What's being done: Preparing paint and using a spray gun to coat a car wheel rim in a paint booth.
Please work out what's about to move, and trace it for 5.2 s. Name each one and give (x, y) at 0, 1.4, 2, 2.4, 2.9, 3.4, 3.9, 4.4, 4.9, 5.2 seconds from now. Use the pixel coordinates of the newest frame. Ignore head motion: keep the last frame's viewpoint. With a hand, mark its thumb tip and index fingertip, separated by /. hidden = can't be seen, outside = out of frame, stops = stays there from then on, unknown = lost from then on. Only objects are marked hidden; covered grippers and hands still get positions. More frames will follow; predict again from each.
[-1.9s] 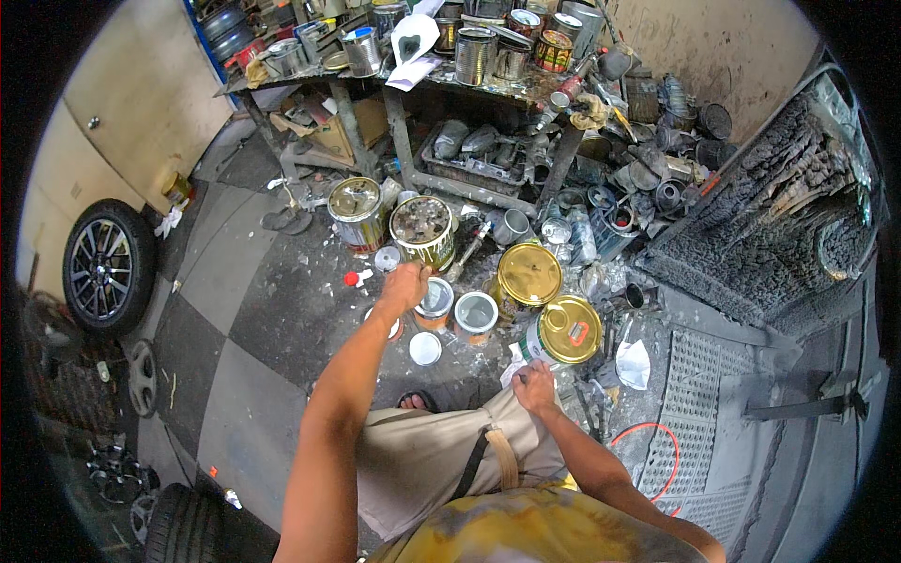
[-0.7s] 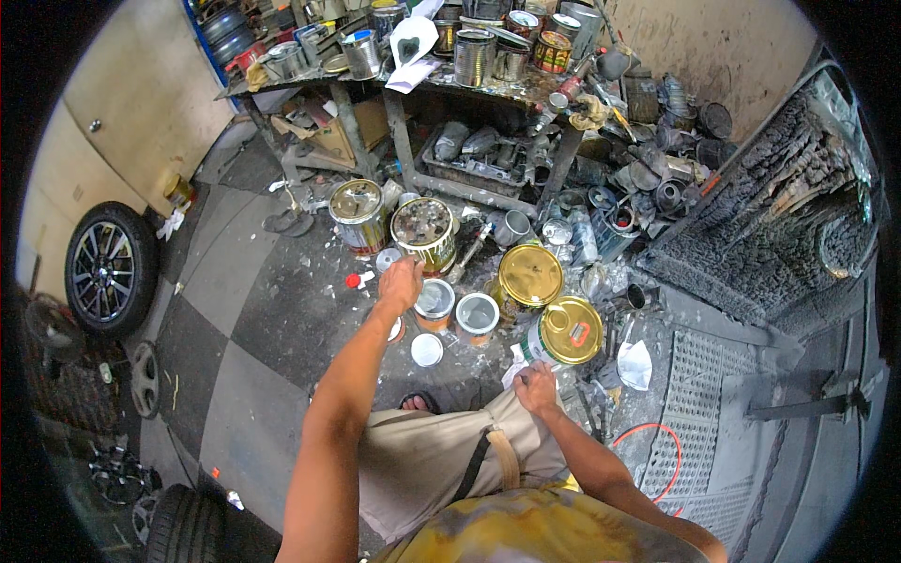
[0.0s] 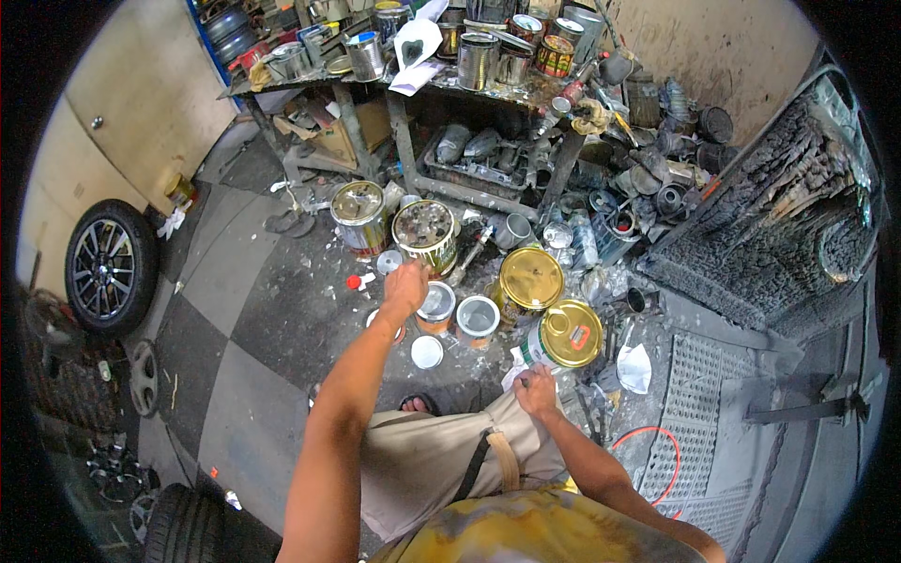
spray gun with white paper strainer in its cup: (633, 373) (633, 373) (633, 373) (633, 373) (633, 373) (633, 373) (619, 377) (570, 400) (480, 382) (417, 361)
left hand: (431, 267)/(421, 268) (438, 274)/(436, 273) (437, 276)/(435, 275) (434, 273)/(430, 275) (400, 268)/(376, 260) (380, 232)/(383, 239) (329, 370)/(330, 373) (374, 387)/(374, 394) (434, 425)/(434, 427) (422, 398)/(417, 397)
right hand: (515, 383)/(518, 381) (518, 382)/(520, 380) (516, 382)/(519, 380) (516, 383)/(519, 380) (527, 382)/(528, 380) (597, 404)/(609, 399) (586, 396)/(600, 399) (568, 441)/(568, 432) (499, 420)/(500, 410) (425, 402)/(427, 392)

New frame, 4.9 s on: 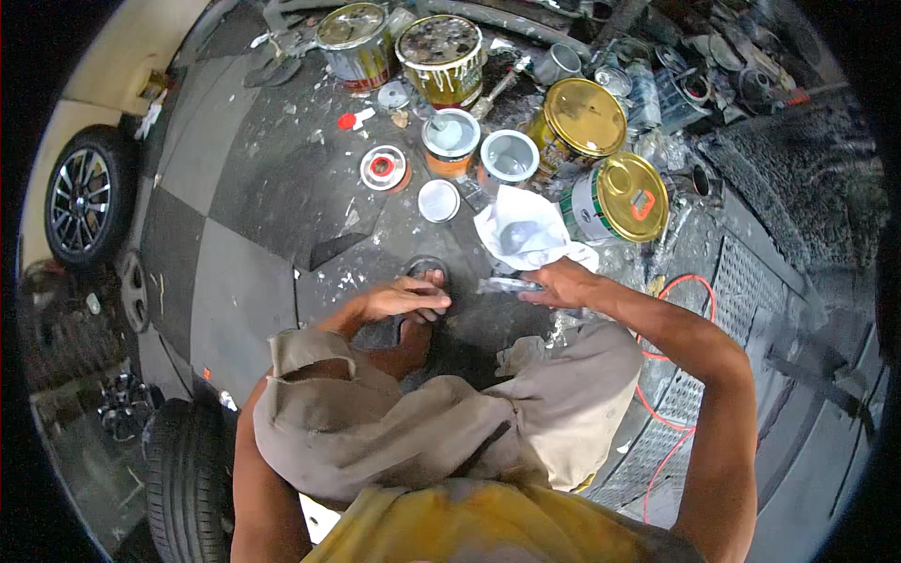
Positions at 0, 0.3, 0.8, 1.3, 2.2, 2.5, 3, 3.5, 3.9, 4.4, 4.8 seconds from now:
metal paint stirring stick: (424, 113) (424, 113) (424, 113) (413, 117) (458, 116) (462, 107) (475, 107) (474, 108) (485, 103) (492, 98) (479, 100)
spray gun with white paper strainer in its cup: (521, 246) (424, 208) (379, 226) (390, 245) (365, 244) (369, 242) (379, 238) (377, 240) (378, 241) (362, 243) (367, 251)
left hand: (445, 300)/(445, 301) (431, 264)/(424, 261) (405, 252)/(424, 255) (417, 265)/(434, 267) (414, 262)/(432, 273) (413, 264)/(432, 272) (415, 265)/(435, 274) (416, 267)/(433, 269) (416, 268)/(431, 271) (413, 272)/(431, 271) (414, 276)/(432, 271)
right hand: (527, 298)/(529, 285) (435, 269)/(437, 255) (457, 256)/(454, 241) (419, 114)/(432, 98) (448, 109)/(474, 113) (446, 111)/(473, 119) (463, 103)/(491, 115) (456, 114)/(492, 116) (480, 96)/(491, 106) (459, 162)/(464, 95) (443, 165)/(451, 104)

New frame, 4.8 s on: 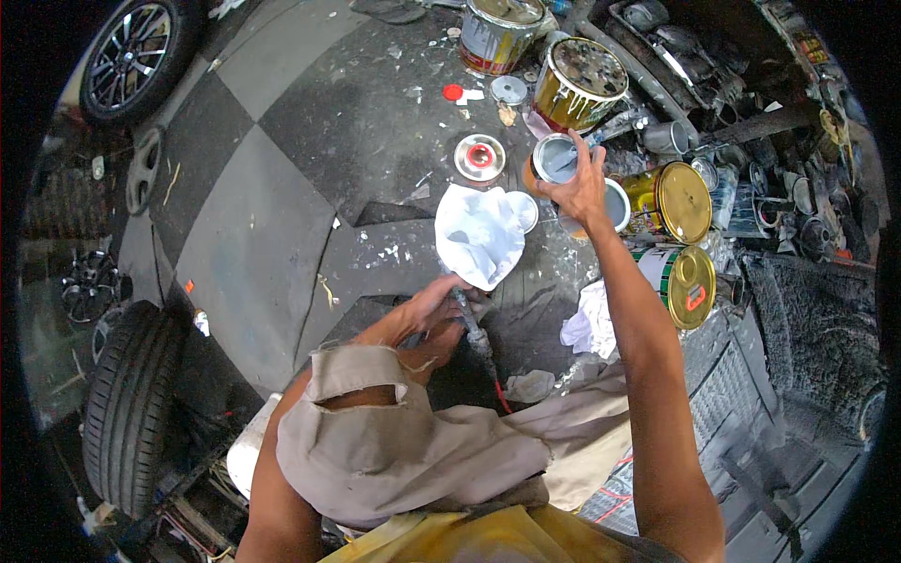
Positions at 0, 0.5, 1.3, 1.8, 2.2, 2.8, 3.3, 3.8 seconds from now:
metal paint stirring stick: (601, 142) (645, 123) (644, 104) (625, 113) (617, 118) (642, 91) (581, 100) (587, 140)
small orange can of grey paint: (552, 165) (605, 171) (637, 183) (635, 180) (635, 179) (600, 156) (542, 145) (550, 161)
spray gun with white paper strainer in its cup: (476, 251) (504, 229) (549, 215) (545, 216) (545, 215) (510, 213) (465, 234) (463, 260)
left hand: (467, 278)/(481, 279) (491, 260)/(491, 269) (530, 248)/(525, 253) (530, 251)/(520, 252) (529, 252)/(519, 253) (502, 251)/(502, 252) (464, 264)/(482, 270) (462, 275)/(484, 277)
right hand: (539, 184)/(572, 131) (601, 203)/(622, 118) (629, 224)/(635, 136) (621, 226)/(623, 140) (620, 227)/(618, 142) (588, 195)/(610, 112) (529, 166)/(554, 117) (578, 281)/(579, 248)

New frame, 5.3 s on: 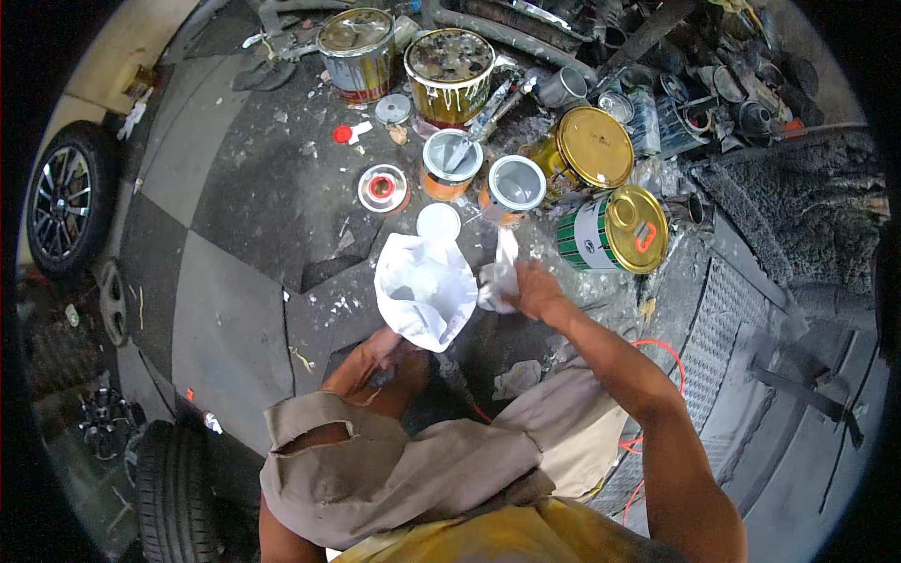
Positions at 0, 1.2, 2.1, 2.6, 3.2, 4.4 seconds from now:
spray gun with white paper strainer in its cup: (425, 303) (369, 235) hidden hidden hidden hidden
crumpled white rag: (498, 274) (500, 303) hidden hidden hidden hidden
left hand: (419, 317)/(439, 320) (363, 247)/(382, 249) unknown
right hand: (499, 290)/(517, 264) (502, 328)/(510, 307) unknown

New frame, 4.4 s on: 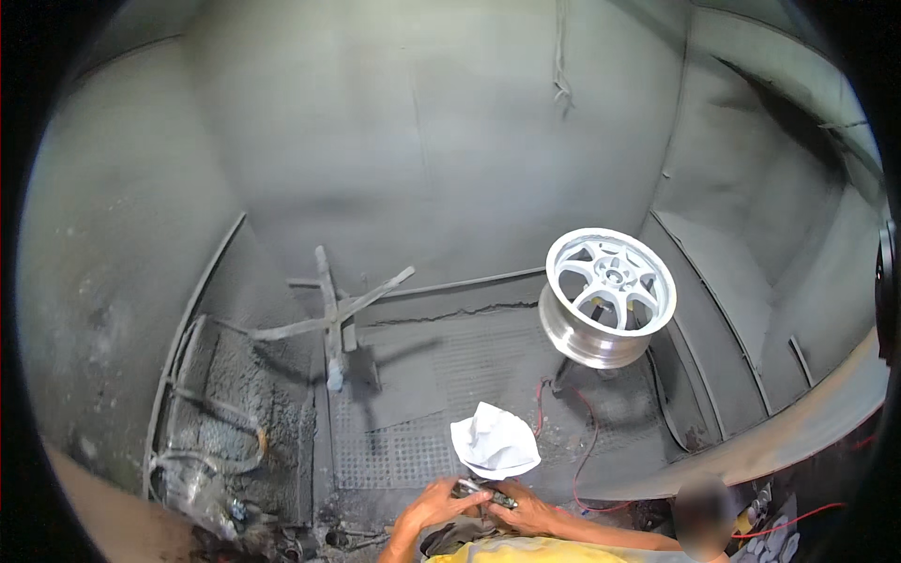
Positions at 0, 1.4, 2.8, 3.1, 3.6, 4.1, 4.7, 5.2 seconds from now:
spray gun with white paper strainer in its cup: (491, 456) (601, 254) (643, 266) (669, 244) (684, 301) (636, 298) (627, 296) (628, 292)
left hand: (489, 497)/(468, 486) (530, 377)/(504, 386) (599, 271)/(594, 267) (601, 272)/(595, 267) (589, 281)/(575, 279) (579, 321)/(571, 317) (566, 304)/(557, 301) (562, 300)/(554, 297)
right hand: (489, 509)/(488, 490) (579, 283)/(578, 278) (613, 279)/(614, 291) (641, 258)/(646, 269) (655, 313)/(660, 325) (605, 315)/(614, 316) (597, 312)/(605, 310) (596, 307)/(605, 305)

